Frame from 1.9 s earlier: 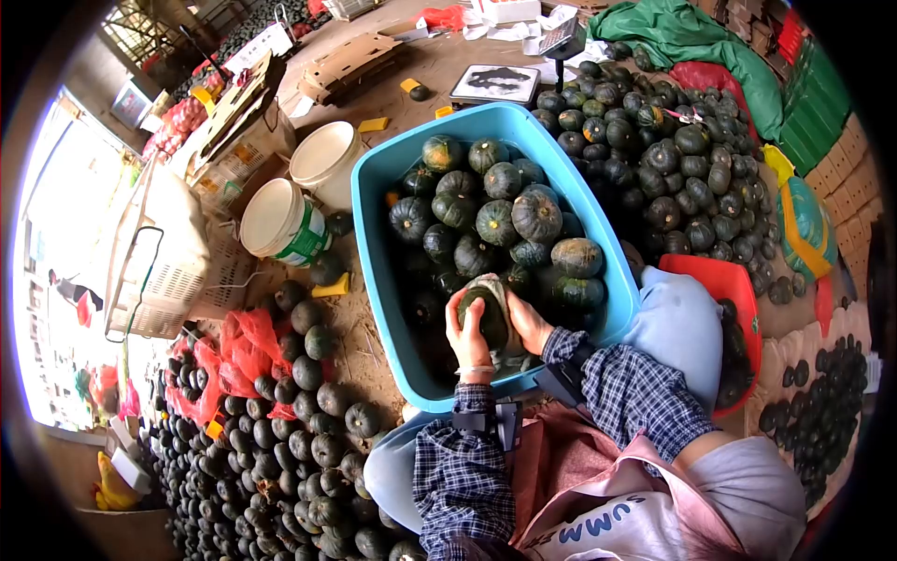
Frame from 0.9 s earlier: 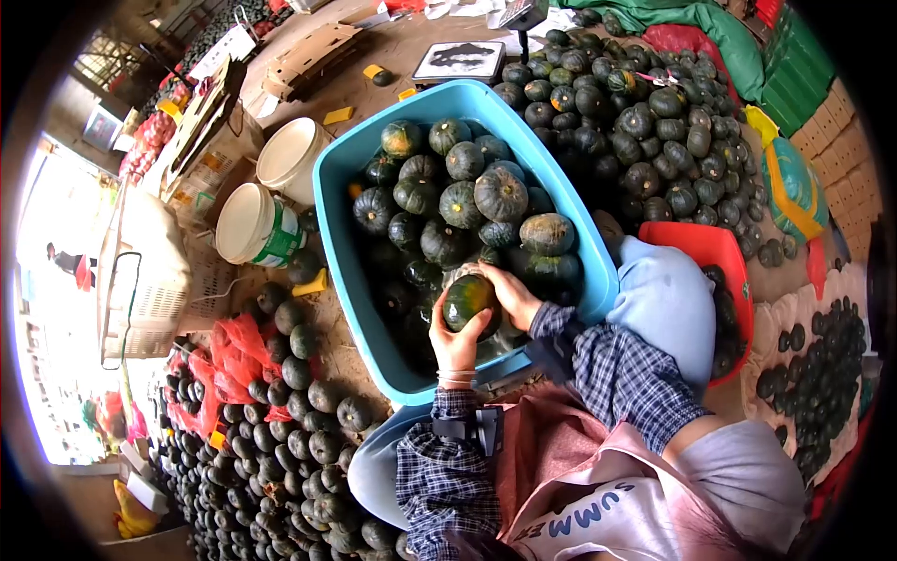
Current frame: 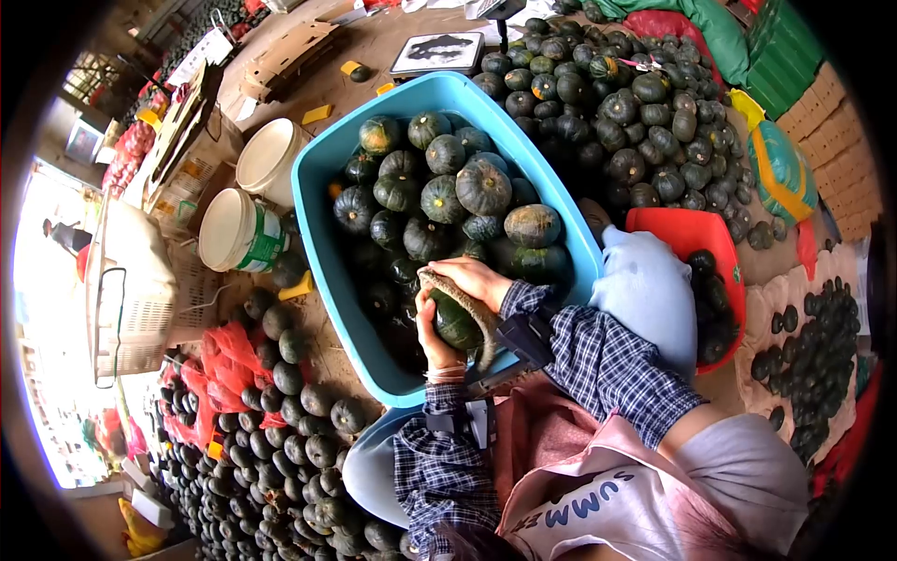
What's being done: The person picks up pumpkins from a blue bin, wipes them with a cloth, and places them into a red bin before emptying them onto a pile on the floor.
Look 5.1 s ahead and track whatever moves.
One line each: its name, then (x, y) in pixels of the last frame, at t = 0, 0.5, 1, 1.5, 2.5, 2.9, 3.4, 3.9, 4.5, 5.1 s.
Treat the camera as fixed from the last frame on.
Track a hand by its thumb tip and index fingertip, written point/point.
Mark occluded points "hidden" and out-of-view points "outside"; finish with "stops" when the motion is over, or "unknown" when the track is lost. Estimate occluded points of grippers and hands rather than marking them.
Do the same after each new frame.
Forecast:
grey-green wiping cloth: (474, 309) (479, 309) (465, 280) (484, 317) (475, 310) (475, 310) (449, 318) (419, 295) (453, 321) (470, 316)
dark green pumpkin with orange spot: (454, 320) (453, 312) (445, 303) (451, 294) (707, 265) hidden hidden hidden hidden hidden
small dark green pumpkin: hidden hidden hidden hidden hidden (414, 327) (390, 332) (423, 307) (424, 298) (452, 307)
left hand: (419, 300)/(431, 279) (419, 299)/(428, 277) (436, 301)/(436, 293) (463, 313)/(415, 285) (446, 348)/(406, 321) (392, 318)/(407, 306) (354, 319)/(376, 309) (412, 292)/(406, 289) (390, 300)/(409, 277) (422, 291)/(422, 282)
right hand: (430, 263)/(417, 272) (458, 266)/(434, 267) (453, 282)/(444, 250) (475, 254)/(447, 265) (702, 266)/(714, 239) (572, 228)/(589, 209) (434, 307)/(434, 305) (404, 277)/(392, 287) (430, 280)/(422, 265) (437, 262)/(428, 266)

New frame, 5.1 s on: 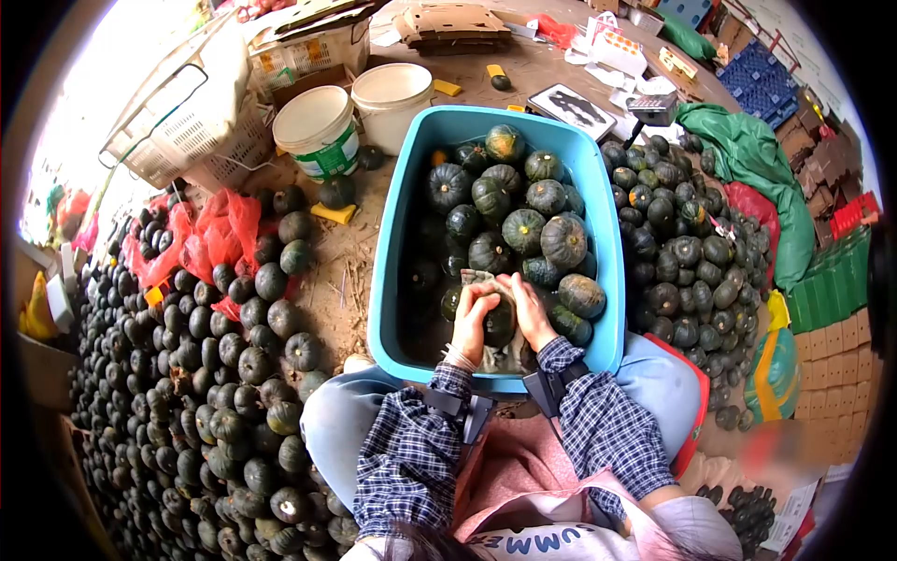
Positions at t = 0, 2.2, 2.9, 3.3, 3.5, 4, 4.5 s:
grey-green wiping cloth: (500, 337) (480, 311) (511, 292) (510, 334) (500, 337) (509, 304) (504, 321)
small dark green pumpkin: (496, 320) (472, 314) (498, 316) (503, 300) (494, 306) (487, 310) (498, 327)
left hand: (487, 291)/(488, 283) (471, 292)/(473, 290) (479, 290)/(505, 284) (460, 276)/(484, 276) (470, 281)/(490, 277) (468, 285)/(492, 280) (518, 330)/(506, 308)
right hand: (509, 275)/(493, 274) (495, 285)/(487, 290) (528, 290)/(510, 284) (536, 283)/(511, 279) (529, 287)/(503, 288) (490, 340)/(513, 303) (508, 293)/(498, 295)

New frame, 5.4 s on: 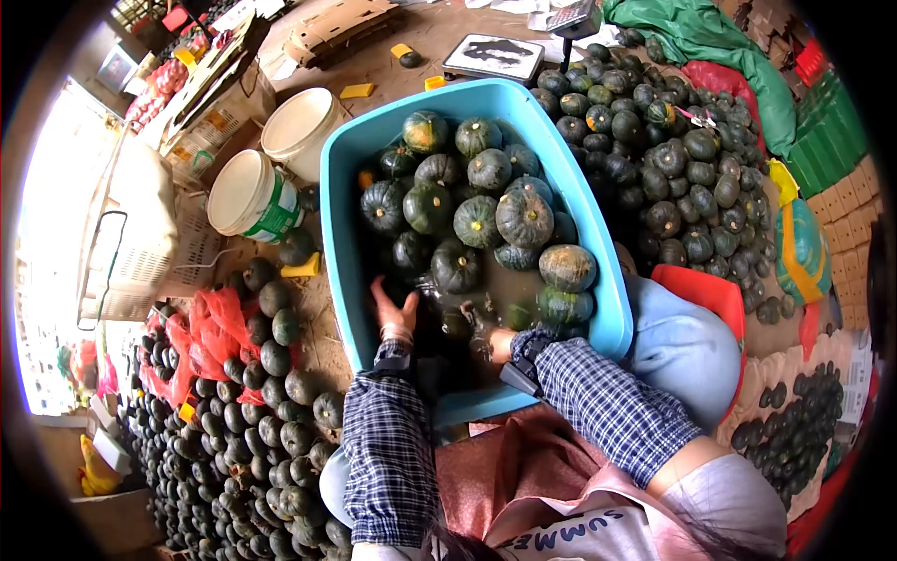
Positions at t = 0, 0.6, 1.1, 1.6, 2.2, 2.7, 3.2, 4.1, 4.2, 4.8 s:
grey-green wiping cloth: (479, 330) (481, 329) (497, 334) (514, 339) (514, 339) (514, 339) (514, 339) (509, 344) (505, 334) (462, 309)
small dark green pumpkin: (454, 325) (454, 325) (482, 327) (475, 343) (718, 340) (699, 325) stops
left hand: (418, 293)/(384, 270) (410, 294)/(419, 295) (457, 321)/(441, 306) (416, 349)/(449, 320) (454, 345)/(436, 335) (495, 331)/(482, 292) (452, 343)/(408, 319) (469, 330)/(434, 303) (466, 313)/(444, 301) (431, 308)/(436, 291)
right hand: (485, 360)/(470, 346) (487, 346)/(485, 337) (480, 345)/(482, 325) (478, 367)/(470, 337) (724, 357)/(741, 349) (748, 380)/(740, 374) (789, 342)/(790, 337) (492, 333)/(497, 326) (504, 304)/(488, 308) (453, 341)/(451, 308)

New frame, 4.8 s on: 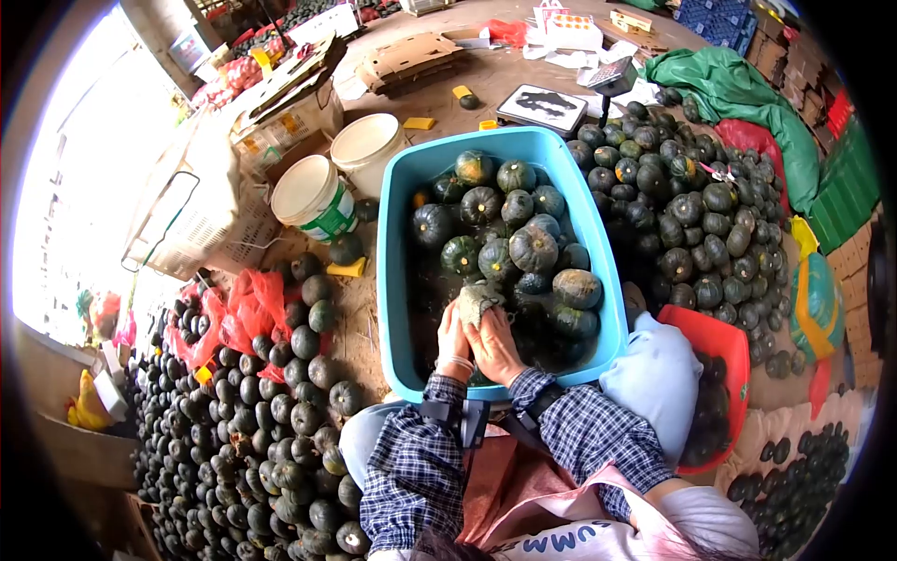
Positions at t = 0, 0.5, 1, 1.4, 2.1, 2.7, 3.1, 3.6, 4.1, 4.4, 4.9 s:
grey-green wiping cloth: (478, 302) (509, 354) (483, 320) (491, 314) (498, 333) (503, 346) (503, 346) (469, 308) (483, 299) (498, 294) (471, 299)
glossy ribbed green pumpkin: (472, 320) (503, 313) (466, 324) (475, 331) (576, 283) (718, 416) hidden hidden hidden hidden hidden
dark green pumpkin with pale stem: hidden hidden hidden hidden hidden hidden (438, 329) (448, 323) (493, 313) (491, 304) (476, 325)
left hand: (454, 303)/(461, 291) (477, 294)/(481, 287) (446, 296)/(450, 295) (480, 319)/(483, 313) (450, 319)/(438, 309) (462, 370)/(450, 338) (412, 310)/(433, 308) (425, 301)/(453, 298) (484, 306)/(477, 293) (484, 297)/(464, 294) (469, 308)/(473, 303)
right hand: (466, 321)/(469, 296) (520, 285)/(499, 287) (480, 315)/(475, 305) (492, 307)/(483, 301) (553, 315)/(604, 256) (715, 422)/(736, 406) (533, 334)/(552, 319) (456, 335)/(450, 322) (506, 281)/(483, 292) (513, 274)/(489, 278) (479, 305)/(470, 296)

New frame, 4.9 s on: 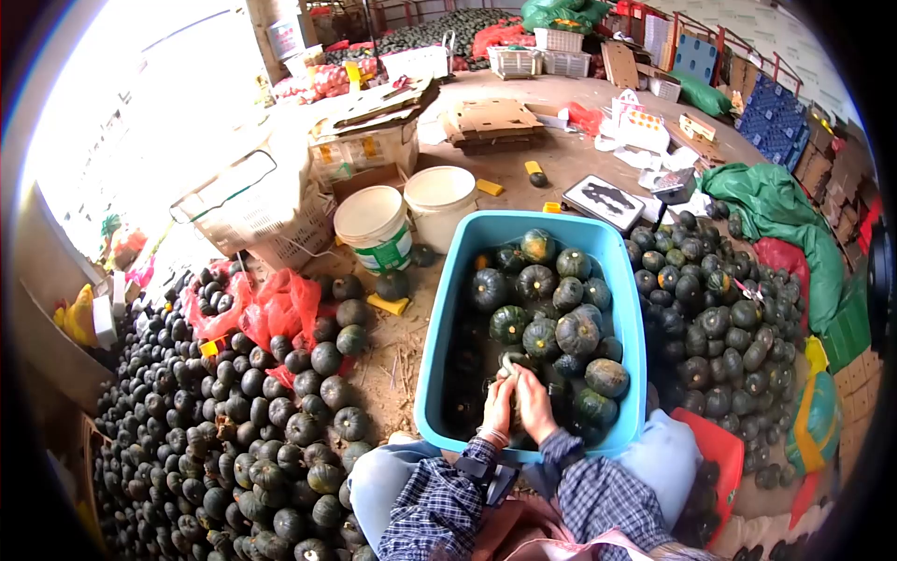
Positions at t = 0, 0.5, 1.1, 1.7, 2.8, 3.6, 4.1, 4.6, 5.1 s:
grey-green wiping cloth: (509, 367) (514, 378) (510, 381) hidden (496, 434) (496, 401) (500, 383) (513, 388) (519, 410)
dark green pumpkin with pale stem: (510, 393) (503, 385) (507, 384) hidden (714, 476) hidden hidden hidden hidden
large mottled green pumpkin: (542, 337) (542, 337) (542, 337) (542, 337) hidden (476, 385) (500, 399) (506, 387) (518, 396)
left hand: (508, 376)/(512, 372) (509, 368)/(498, 355) (520, 372)/(505, 357) (492, 387)/(474, 354) (505, 375)/(503, 360) (461, 377)/(472, 370) (480, 374)/(494, 372) (487, 363)/(507, 363) (500, 369)/(518, 365)
right hand: (520, 375)/(512, 365) (521, 385)/(521, 370) (512, 388)/(505, 391) (543, 425)/(557, 402) (718, 479)/(733, 467) (516, 410)/(518, 405) (500, 406)/(502, 394) (513, 375)/(518, 354) (521, 365)/(518, 355)

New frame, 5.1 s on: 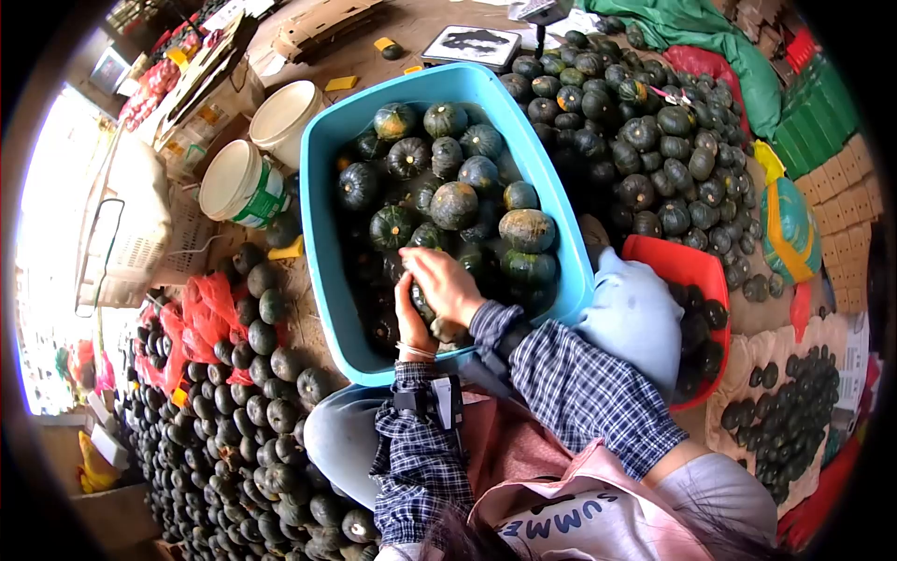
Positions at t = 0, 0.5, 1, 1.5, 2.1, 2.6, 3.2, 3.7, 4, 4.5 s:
grey-green wiping cloth: (440, 311) (424, 285) (469, 312) (423, 291) (449, 321) (420, 274) (445, 295) stops
large mottled green pumpkin: (428, 299) (400, 286) (430, 292) (416, 311) (431, 305) (410, 302) (546, 201) (700, 303) hidden hidden
left hand: (395, 275)/(416, 260) (371, 280)/(385, 267) (380, 290)/(408, 266) (381, 283)/(412, 267) (380, 289)/(406, 273) (362, 294)/(393, 266) (381, 283)/(373, 272) (439, 323)/(420, 307) (416, 312)/(399, 302) (399, 286)/(376, 288)
right hand: (410, 265)/(404, 253) (410, 291)/(408, 256) (450, 245)/(440, 246) (417, 349)/(398, 319) (387, 296)/(392, 294) (414, 299)/(402, 280) (567, 259)/(591, 175) (685, 287)/(699, 262) (683, 284)/(679, 270) (487, 242)/(462, 213)

